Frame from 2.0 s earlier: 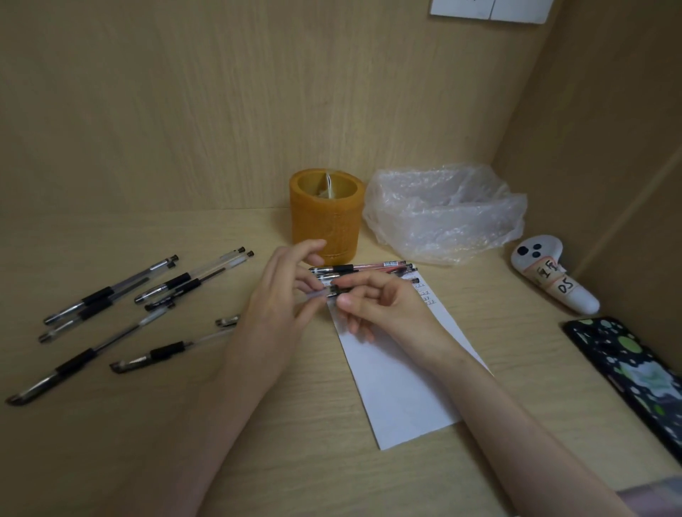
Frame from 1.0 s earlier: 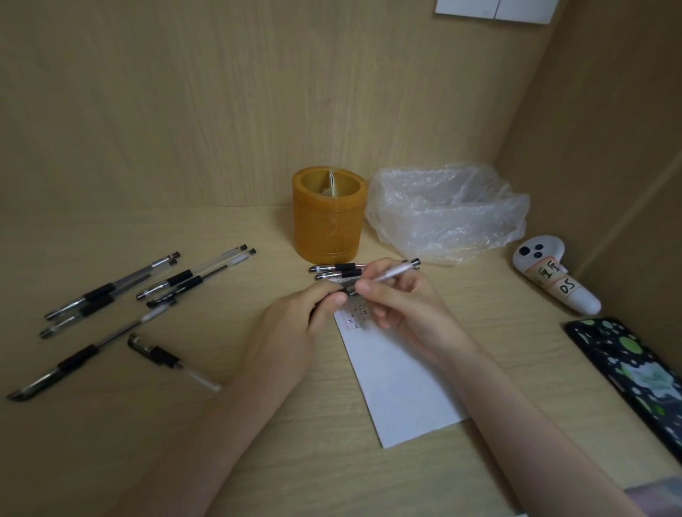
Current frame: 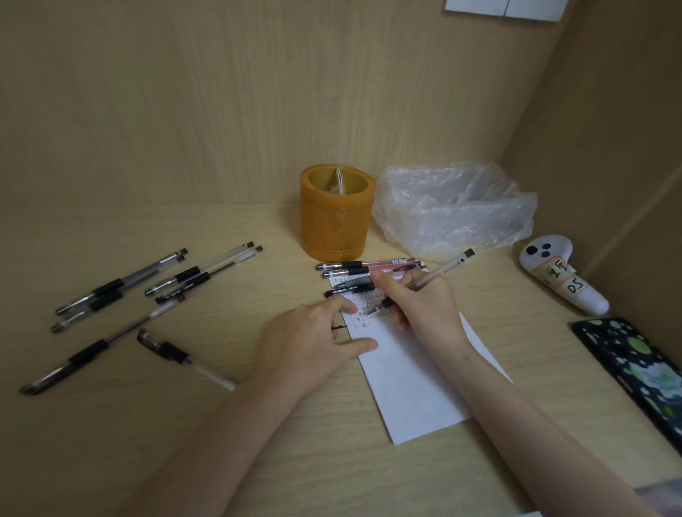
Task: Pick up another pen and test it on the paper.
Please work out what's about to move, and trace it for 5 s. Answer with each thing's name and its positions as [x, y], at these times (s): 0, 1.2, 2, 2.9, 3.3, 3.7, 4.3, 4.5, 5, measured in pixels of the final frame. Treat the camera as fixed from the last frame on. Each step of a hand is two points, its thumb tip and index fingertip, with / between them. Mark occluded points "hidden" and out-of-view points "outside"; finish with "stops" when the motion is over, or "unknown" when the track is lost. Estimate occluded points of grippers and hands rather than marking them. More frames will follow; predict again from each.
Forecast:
clear gel pen with black grip: [420, 285] [426, 287] [427, 286] [426, 287] [428, 286] [442, 275] [402, 285] [399, 282] [393, 288]
left hand: [382, 338]/[359, 303] [380, 337]/[360, 303] [380, 337]/[360, 303] [379, 336]/[360, 302] [381, 337]/[360, 302] [350, 301]/[355, 266] [357, 314]/[370, 261] [358, 309]/[366, 274] [354, 306]/[357, 312]
right hand: [376, 268]/[401, 303] [391, 289]/[399, 307] [391, 289]/[401, 304] [388, 290]/[399, 306] [392, 291]/[403, 305] [410, 250]/[401, 269] [370, 279]/[370, 295] [369, 283]/[374, 288] [368, 293]/[372, 291]

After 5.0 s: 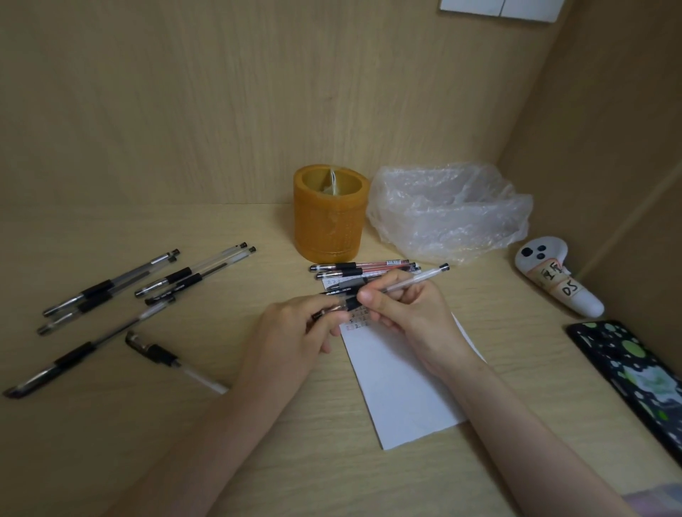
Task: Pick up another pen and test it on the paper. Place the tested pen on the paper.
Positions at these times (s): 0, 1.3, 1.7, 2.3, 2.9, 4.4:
clear gel pen with black grip: [384, 291] [357, 281] stops
clear gel pen with black grip: [179, 365] [179, 365] [203, 363] [336, 302] [372, 298] [423, 289]
left hand: [346, 309]/[349, 315] [259, 407]/[283, 341] [238, 398]/[253, 361] [345, 314]/[345, 295] [362, 314]/[367, 311] [366, 347]/[365, 330]
right hand: [360, 295]/[364, 294] [405, 269]/[398, 253] [399, 269]/[387, 258] [368, 284]/[366, 278] [357, 295]/[365, 295] [378, 284]/[389, 312]

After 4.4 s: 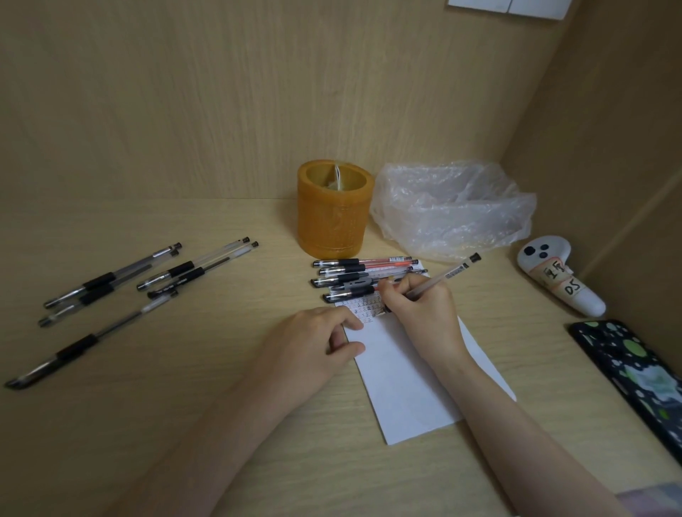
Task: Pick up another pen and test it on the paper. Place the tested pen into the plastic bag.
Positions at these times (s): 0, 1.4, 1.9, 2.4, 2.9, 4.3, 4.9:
clear gel pen with black grip: [426, 286] [427, 285] [427, 284] [447, 275] [410, 290] [379, 284] [486, 174]
left hand: [369, 343]/[369, 326] [369, 343]/[370, 323] [368, 341]/[369, 323] [335, 318]/[359, 259] [365, 335]/[356, 241] [372, 307]/[353, 323] [379, 321]/[378, 307]
right hand: [381, 280]/[393, 308] [386, 285]/[400, 311] [383, 289]/[395, 311] [417, 245]/[398, 270] [368, 284]/[397, 303] [376, 269]/[367, 285] [472, 165]/[473, 174]

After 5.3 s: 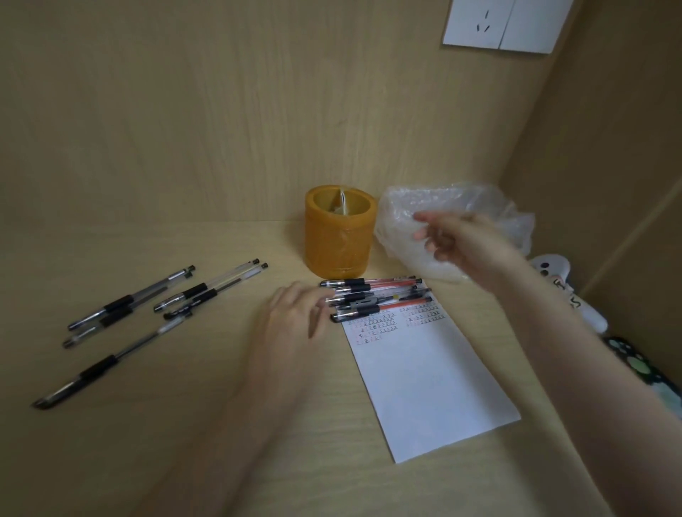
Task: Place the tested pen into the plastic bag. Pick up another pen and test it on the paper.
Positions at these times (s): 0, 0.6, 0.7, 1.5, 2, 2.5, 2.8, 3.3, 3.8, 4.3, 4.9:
black gel pen with barcode label: [216, 291] [246, 302] [255, 303] [375, 301] [386, 311] [442, 296] [433, 299] stops
left hand: [324, 303]/[334, 289] [248, 305]/[252, 285] [260, 305]/[265, 284] [351, 312]/[356, 306] [373, 327]/[365, 325] [382, 361]/[365, 339] stops
right hand: [428, 221]/[414, 221] [386, 289]/[374, 291] [383, 291]/[371, 293] [368, 302]/[372, 295] [376, 298]/[370, 292] [392, 283]/[411, 305] [382, 286]/[397, 315] [394, 304]/[402, 326] stops

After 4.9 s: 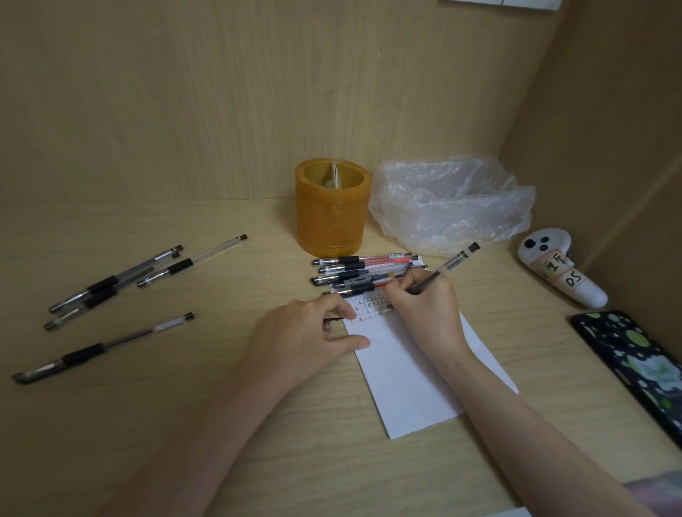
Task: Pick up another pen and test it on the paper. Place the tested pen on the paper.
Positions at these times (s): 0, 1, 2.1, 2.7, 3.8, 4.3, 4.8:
black gel pen with barcode label: [430, 278] [431, 277] [418, 283] [384, 272] [372, 259] [358, 260] [358, 260]
left hand: [373, 339]/[357, 314] [374, 338]/[356, 313] [360, 310]/[352, 254] [350, 298]/[357, 279] [326, 281]/[314, 255] [253, 299]/[262, 279] [226, 318]/[231, 303]
right hand: [389, 284]/[399, 304] [388, 286]/[399, 304] [388, 263]/[414, 287] [376, 271]/[362, 277] [417, 245]/[413, 251] [401, 262]/[402, 241] [392, 268]/[379, 257]

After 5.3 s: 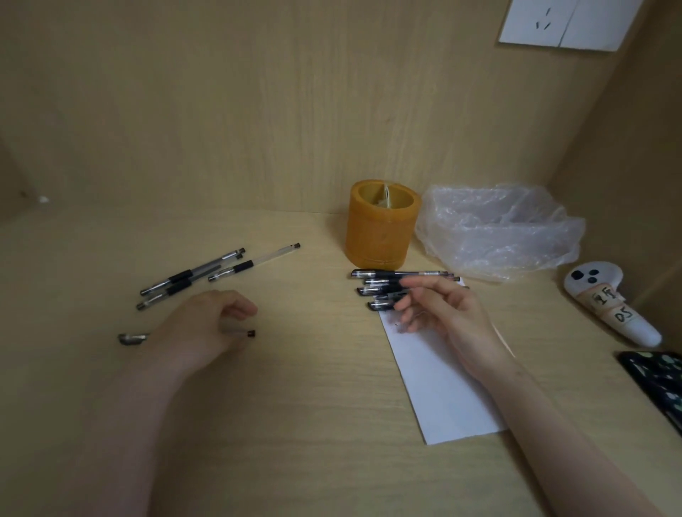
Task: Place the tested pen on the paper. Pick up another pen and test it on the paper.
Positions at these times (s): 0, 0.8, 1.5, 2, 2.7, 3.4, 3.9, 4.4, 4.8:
black gel pen with white label: [188, 336] [344, 316] [442, 293] [446, 300] [476, 298] stops
left hand: [244, 344]/[257, 314] [373, 307]/[355, 278] [416, 301]/[413, 309] [430, 311]/[423, 312] [422, 345]/[404, 315] stops
right hand: [415, 290]/[400, 284] [371, 307]/[366, 306] [424, 283]/[429, 289] [420, 292]/[415, 287] [429, 285]/[445, 310] [441, 295]/[449, 311] [444, 296]/[453, 311] [441, 300]/[449, 312] [442, 298]/[447, 310]

